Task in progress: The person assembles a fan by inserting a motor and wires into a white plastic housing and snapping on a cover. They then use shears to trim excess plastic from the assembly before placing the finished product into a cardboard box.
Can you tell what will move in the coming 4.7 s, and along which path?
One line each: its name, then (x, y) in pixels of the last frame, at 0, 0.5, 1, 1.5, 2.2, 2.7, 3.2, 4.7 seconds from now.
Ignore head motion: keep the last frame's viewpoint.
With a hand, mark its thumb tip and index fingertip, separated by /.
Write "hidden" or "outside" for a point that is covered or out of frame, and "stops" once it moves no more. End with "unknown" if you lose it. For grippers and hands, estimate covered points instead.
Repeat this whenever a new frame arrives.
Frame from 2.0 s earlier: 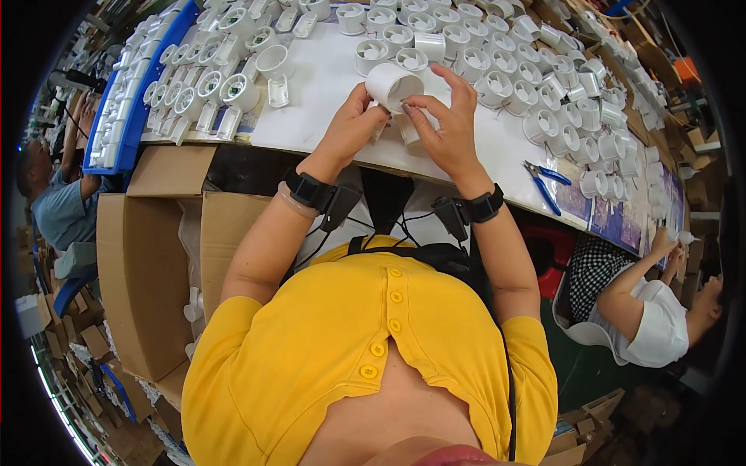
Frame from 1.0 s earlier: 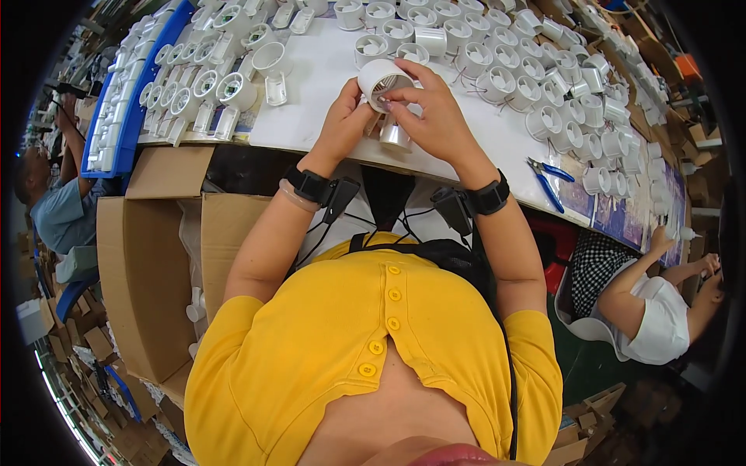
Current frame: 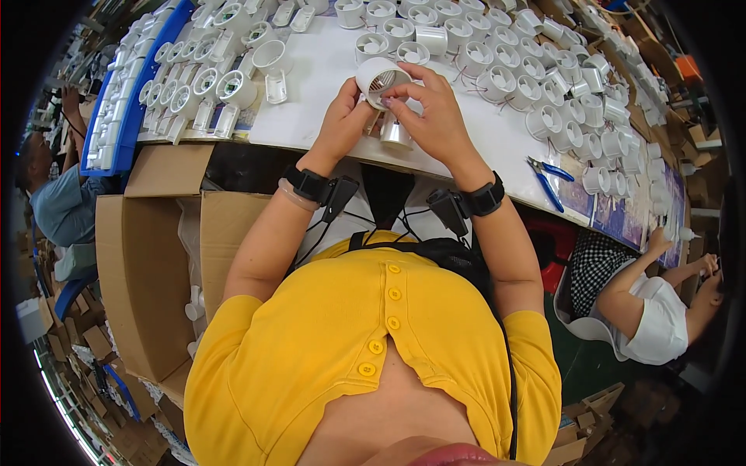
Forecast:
white plastic fan housing with handle: (380, 84) (383, 85) (379, 84) (381, 89) (391, 95) (386, 93) (384, 90) (392, 95)
white cylindrical fan motor with wires: (395, 132) (397, 133) (394, 131) (396, 129) (408, 137) (403, 138) (399, 133) (402, 147)
left hand: (374, 100)/(378, 83) (374, 102)/(380, 81) (369, 103)/(377, 83) (363, 99)/(370, 79) (384, 116)/(388, 85) (381, 112)/(382, 82) (378, 112)/(372, 75) (384, 118)/(389, 81)
right hand: (392, 103)/(390, 94) (390, 104)/(386, 96) (388, 103)/(384, 97) (395, 107)/(384, 99) (404, 114)/(396, 106) (400, 113)/(392, 104) (400, 114)/(401, 103) (407, 119)/(405, 113)

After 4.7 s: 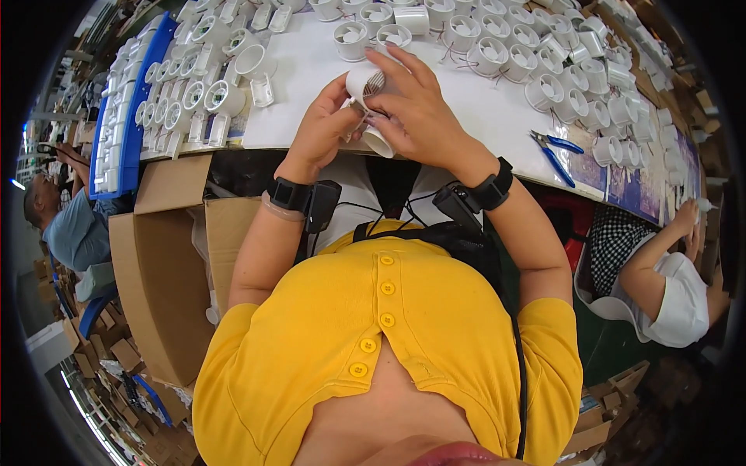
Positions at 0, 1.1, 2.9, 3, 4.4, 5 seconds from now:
white plastic fan housing with handle: (364, 86) (364, 95) (345, 128) (346, 130) (371, 133) (380, 136)
white cylindrical fan motor with wires: (379, 140) (381, 144) (360, 115) (362, 116) (376, 122) (385, 127)
left hand: (359, 112)/(362, 71) (354, 115)/(357, 80) (348, 134)/(364, 115) (349, 135)/(365, 116) (366, 149)/(363, 142) (365, 160)/(355, 156)
right hand: (381, 109)/(378, 103) (377, 123)/(364, 112) (371, 137)/(330, 91) (373, 137)/(332, 93) (395, 142)/(352, 112) (394, 156)/(361, 118)

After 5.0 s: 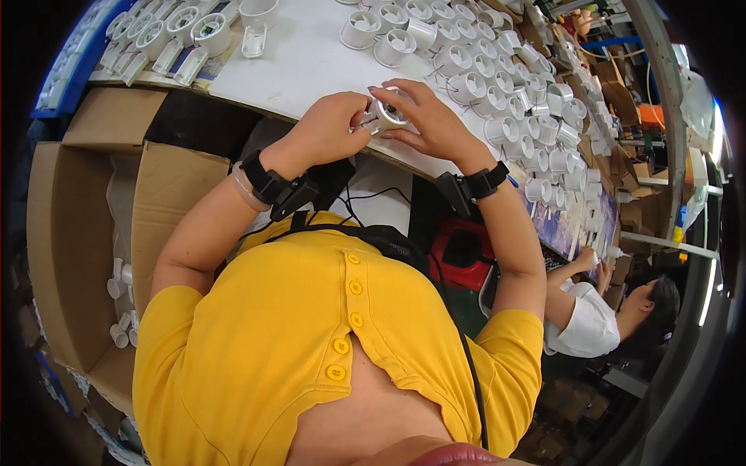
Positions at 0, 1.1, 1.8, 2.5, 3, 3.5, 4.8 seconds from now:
white plastic fan housing with handle: (388, 113) (439, 88) (439, 47) (454, 53) (453, 52) (454, 61) (443, 84)
white cylindrical fan motor with wires: (395, 107) hidden (452, 29) (470, 36) (468, 37) (466, 40) hidden
left hand: (366, 130)/(355, 125) (441, 34)/(447, 47) (454, 33)/(448, 12) (467, 40)/(458, 17) (458, 27)/(451, 15) (467, 74)/(453, 23) (435, 119)/(466, 70)
right hand: (391, 137)/(378, 90) (462, 63)/(440, 45) (490, 97)/(495, 68) (489, 92)/(489, 82) (484, 96)/(487, 94) (493, 68)/(476, 81) (479, 80)/(478, 95)

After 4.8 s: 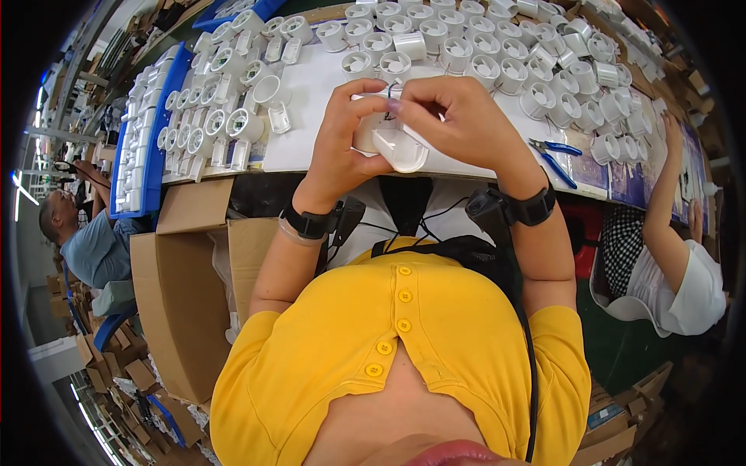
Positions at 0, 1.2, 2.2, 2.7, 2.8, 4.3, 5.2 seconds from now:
white plastic fan housing with handle: (380, 128) (374, 128) (391, 117) (391, 126) (392, 126) (383, 118) (386, 123)
left hand: (404, 152)/(392, 103) (398, 151)/(371, 93) (417, 145)/(360, 82) (420, 147)/(357, 79) (423, 150)/(357, 79) (414, 137)/(372, 87) (404, 132)/(387, 93)
right hand: (399, 110)/(415, 117) (385, 95)/(372, 84) (402, 80)/(364, 89) (384, 97)/(362, 96) (378, 99)/(363, 98) (388, 92)/(376, 87) (397, 82)/(384, 76)

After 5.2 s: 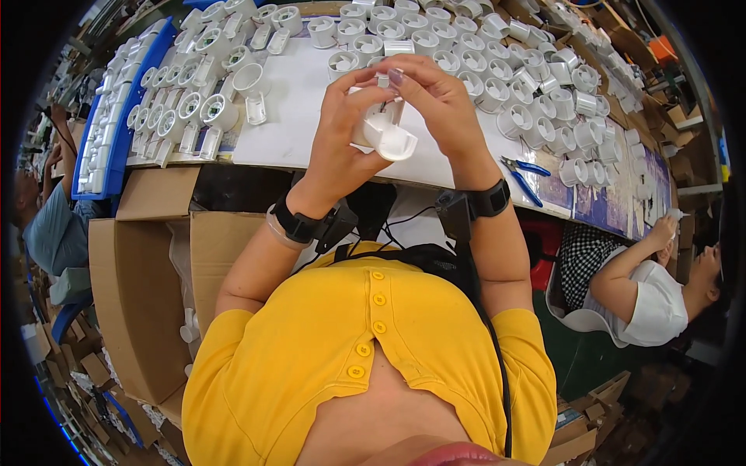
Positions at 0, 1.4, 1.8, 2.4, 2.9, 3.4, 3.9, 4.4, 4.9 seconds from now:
white plastic fan housing with handle: (380, 123) (362, 113) (395, 90) (416, 80) (436, 96) (451, 80) (416, 73) (364, 67) (358, 69)
left hand: (394, 135)/(390, 93) (402, 131)/(354, 74) (428, 111)/(384, 54) (443, 88)/(403, 44) (416, 74)/(428, 52) (457, 94)/(435, 42) (420, 102)/(404, 30) (347, 59)/(344, 21) (332, 59)/(346, 33)
right hand: (399, 84)/(385, 76) (400, 81)/(377, 73) (434, 73)/(415, 52) (442, 73)/(439, 49) (467, 69)/(448, 53) (476, 53)/(454, 41) (417, 97)/(442, 32) (348, 102)/(387, 24) (370, 73)/(378, 23)

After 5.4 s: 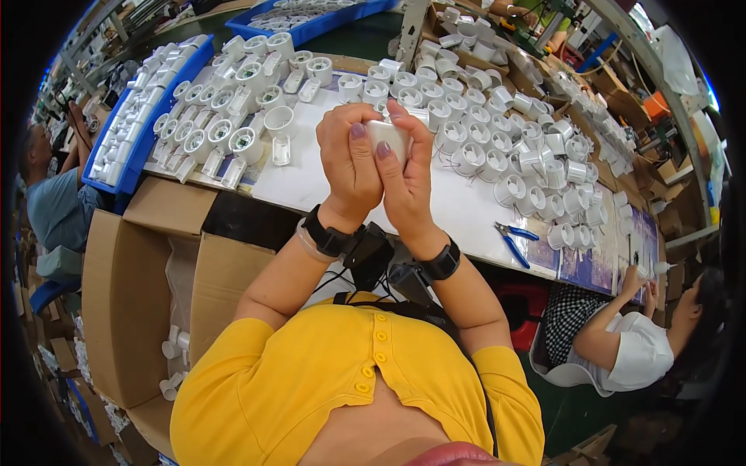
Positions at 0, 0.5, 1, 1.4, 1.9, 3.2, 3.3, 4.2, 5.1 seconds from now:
white plastic fan housing with handle: (386, 142) (365, 160) (346, 194) (289, 186) (148, 62) hidden hidden hidden hidden
white plastic fan housing with handle: hidden hidden hidden hidden hidden hidden hidden (175, 353) (131, 272)
left hand: (362, 129)/(373, 119) (366, 160)/(357, 122) (352, 225)/(321, 154) (299, 234)/(279, 156) (152, 69)/(153, 64) (149, 102)/(146, 89) (141, 113)/(138, 97) (180, 359)/(165, 349) (94, 279)/(121, 245)
right hand: (381, 151)/(394, 117) (402, 153)/(381, 129) (369, 178)/(370, 152) (294, 198)/(292, 158) (354, 178)/(347, 160) (365, 200)/(359, 185) (365, 202)/(360, 188) (343, 242)/(336, 227) (486, 221)/(494, 214)

